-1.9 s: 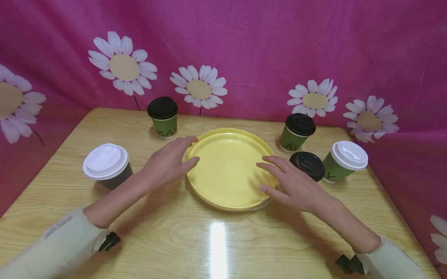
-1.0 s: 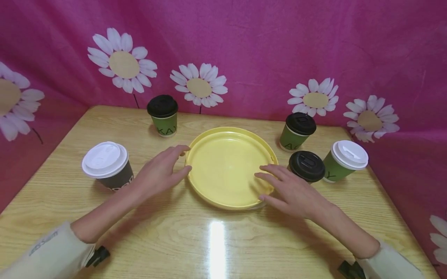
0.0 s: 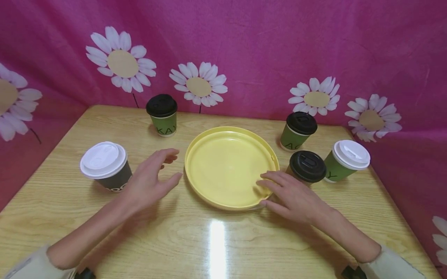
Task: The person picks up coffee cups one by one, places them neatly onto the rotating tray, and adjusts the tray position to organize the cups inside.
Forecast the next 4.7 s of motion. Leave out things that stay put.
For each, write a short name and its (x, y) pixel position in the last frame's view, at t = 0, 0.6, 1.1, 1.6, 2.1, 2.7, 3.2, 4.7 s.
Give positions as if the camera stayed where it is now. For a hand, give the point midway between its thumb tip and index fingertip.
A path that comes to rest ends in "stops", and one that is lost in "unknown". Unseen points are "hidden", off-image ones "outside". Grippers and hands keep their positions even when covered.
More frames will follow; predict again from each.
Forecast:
left hand: (184, 162) (174, 171) (162, 176) (151, 186) (137, 192) (115, 189) (113, 188) (110, 180)
right hand: (260, 190) (260, 197) stops

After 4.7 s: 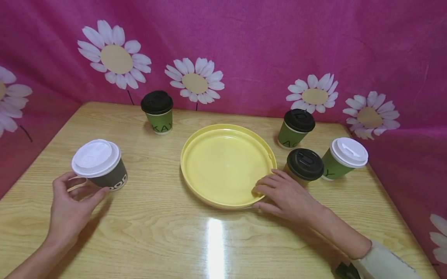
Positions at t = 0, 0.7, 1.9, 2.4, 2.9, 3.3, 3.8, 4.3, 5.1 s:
dark coffee cup with white lid: (101, 165) (101, 165) (102, 165) (109, 162) (128, 156) (142, 149) (162, 146) (178, 148) (203, 161)
left hand: (103, 179) (103, 170) (109, 163) (116, 160) (136, 154) (150, 148) (168, 145) (183, 149) (206, 162)

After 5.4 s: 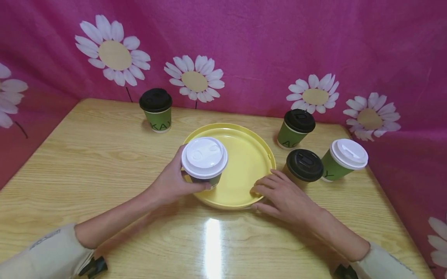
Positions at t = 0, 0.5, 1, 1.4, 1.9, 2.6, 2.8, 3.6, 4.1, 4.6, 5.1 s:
left hand: (208, 164) (212, 167) (212, 168) (213, 168) (212, 168) (209, 166) (206, 163) (212, 163) (221, 170) stops

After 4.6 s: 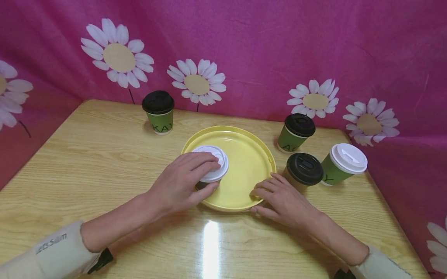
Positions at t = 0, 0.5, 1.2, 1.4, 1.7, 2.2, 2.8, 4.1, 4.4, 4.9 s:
dark coffee cup with white lid: (208, 170) (208, 169) (207, 167) (207, 167) (205, 165) (204, 162) (202, 157) (201, 153) stops
left hand: (222, 174) (219, 172) (217, 170) (215, 170) (213, 167) (209, 164) (205, 161) (201, 155) stops

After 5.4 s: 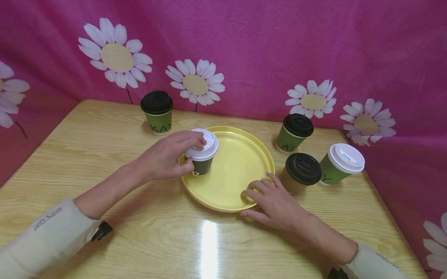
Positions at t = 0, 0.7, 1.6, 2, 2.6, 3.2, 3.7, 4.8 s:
left hand: (200, 154) (169, 121) (154, 116) (155, 118) (157, 114) (160, 112) (162, 112) (162, 116)

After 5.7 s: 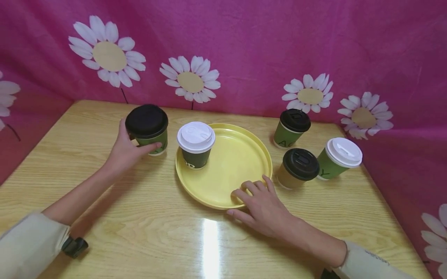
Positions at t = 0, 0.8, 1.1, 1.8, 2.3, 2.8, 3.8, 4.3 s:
green coffee cup with black lid: (149, 130) (145, 141) (146, 145) (160, 156) (173, 160) (186, 163) (201, 165) (208, 167)
left hand: (155, 129) (153, 140) (154, 144) (167, 155) (180, 160) (191, 162) (204, 165) (211, 166)

